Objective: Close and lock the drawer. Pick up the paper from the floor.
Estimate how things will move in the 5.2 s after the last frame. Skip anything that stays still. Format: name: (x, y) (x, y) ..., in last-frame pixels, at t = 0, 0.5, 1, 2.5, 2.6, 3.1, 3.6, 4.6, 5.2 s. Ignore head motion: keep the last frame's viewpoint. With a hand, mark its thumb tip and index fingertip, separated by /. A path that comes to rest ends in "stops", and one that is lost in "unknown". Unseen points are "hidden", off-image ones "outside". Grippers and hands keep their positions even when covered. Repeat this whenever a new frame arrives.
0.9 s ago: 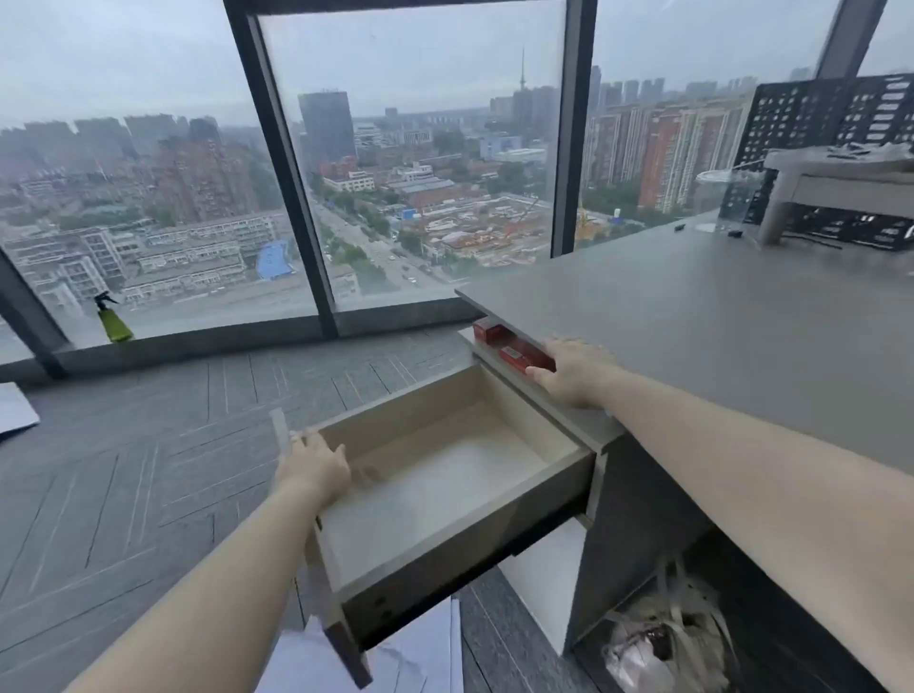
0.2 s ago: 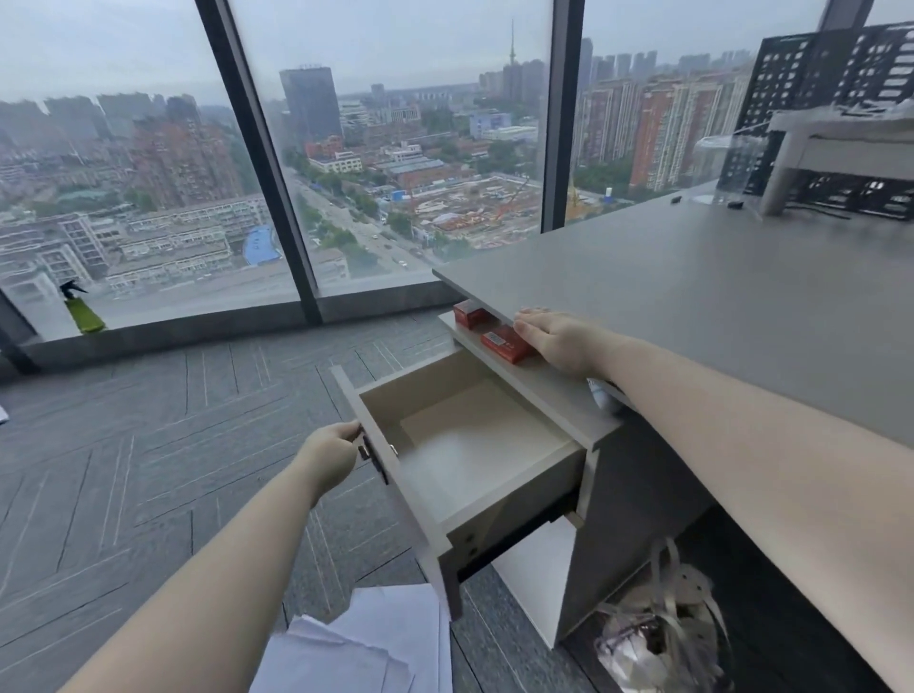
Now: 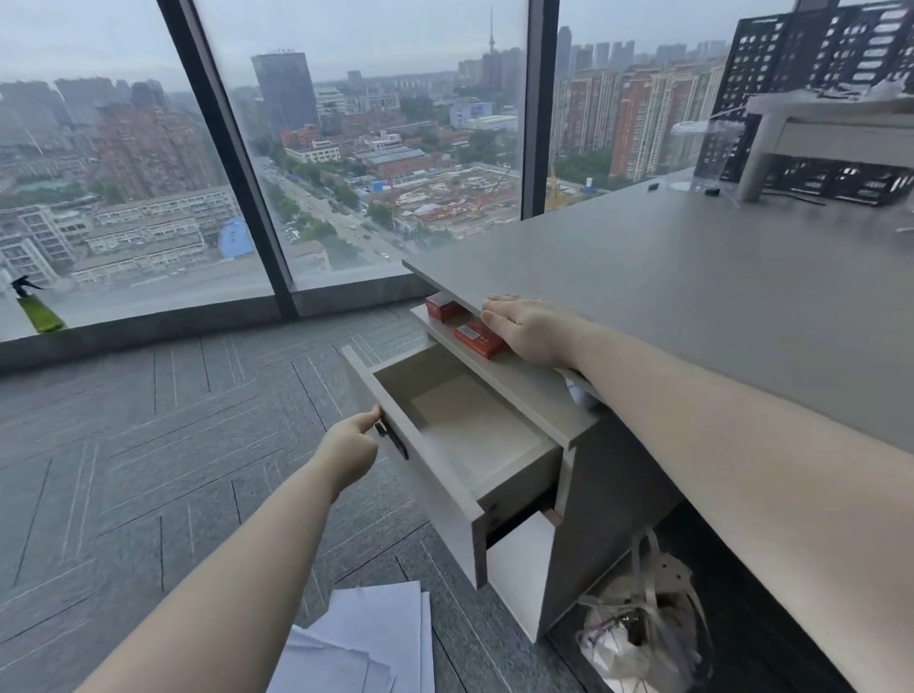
gray cabinet drawer: (446, 446) (478, 424) (484, 414) stops
small metal key: (380, 427) (380, 427) (380, 427) (460, 385) stops
stack of white paper: (357, 646) (357, 646) (357, 646) (357, 646) (357, 646) (357, 646) (357, 646) (351, 670) (372, 658)
left hand: (357, 448)/(379, 402) (425, 417)/(438, 372) (445, 405)/(451, 371) (453, 383)/(449, 397) (455, 382)/(449, 398) (377, 494)/(372, 481) outside outside (353, 688)/(329, 688)
right hand: (483, 313)/(481, 299) (482, 307)/(478, 295) (483, 308)/(481, 311) (477, 312)/(485, 307) (477, 313)/(486, 308) (402, 452)/(397, 443) (402, 629)/(408, 622) (423, 659)/(436, 651) (407, 644)/(424, 638)

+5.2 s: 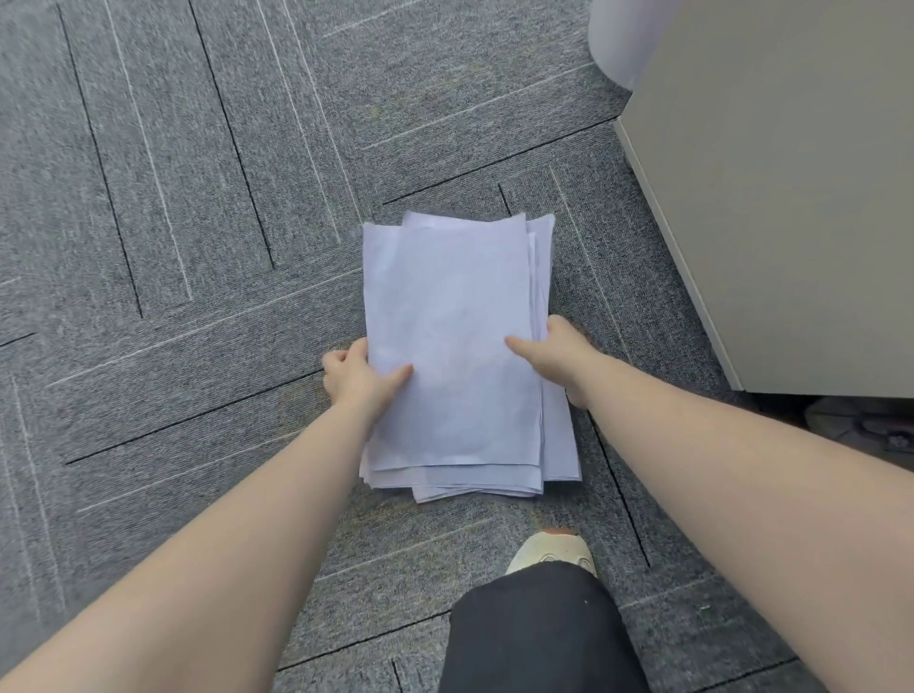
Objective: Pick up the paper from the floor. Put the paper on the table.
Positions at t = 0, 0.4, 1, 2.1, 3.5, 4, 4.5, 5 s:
stack of white paper: (457, 354) (417, 287) hidden hidden hidden hidden hidden hidden
left hand: (413, 363)/(375, 348) (412, 335)/(387, 331) unknown
right hand: (512, 333)/(535, 325) (506, 338)/(496, 319) unknown

